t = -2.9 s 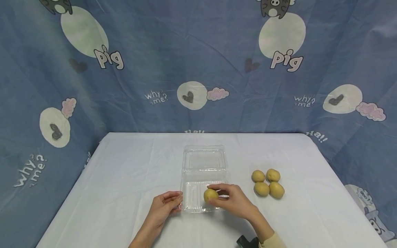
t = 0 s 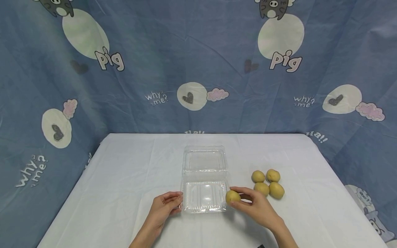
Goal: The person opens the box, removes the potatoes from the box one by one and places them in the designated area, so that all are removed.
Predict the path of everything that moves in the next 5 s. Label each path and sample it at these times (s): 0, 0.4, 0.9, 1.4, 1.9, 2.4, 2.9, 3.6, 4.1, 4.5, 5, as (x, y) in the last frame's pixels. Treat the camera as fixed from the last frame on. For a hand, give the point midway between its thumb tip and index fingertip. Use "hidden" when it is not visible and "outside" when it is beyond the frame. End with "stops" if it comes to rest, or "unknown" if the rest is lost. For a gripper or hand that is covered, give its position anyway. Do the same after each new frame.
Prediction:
small yellow potato: (233, 198) (237, 198) (241, 200) (246, 202) (250, 204) (255, 205) (260, 205) (263, 204) (267, 203) stops
right hand: (225, 195) (228, 195) (233, 197) (238, 199) (241, 200) (247, 201) (251, 201) (254, 200) (258, 199) stops

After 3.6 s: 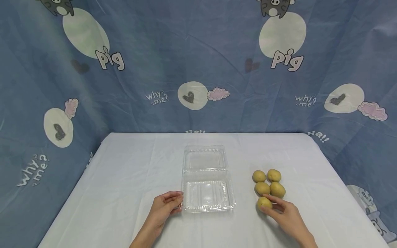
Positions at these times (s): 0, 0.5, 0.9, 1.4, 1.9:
right hand: (255, 200) (259, 199) (260, 199) (261, 198) (265, 198)

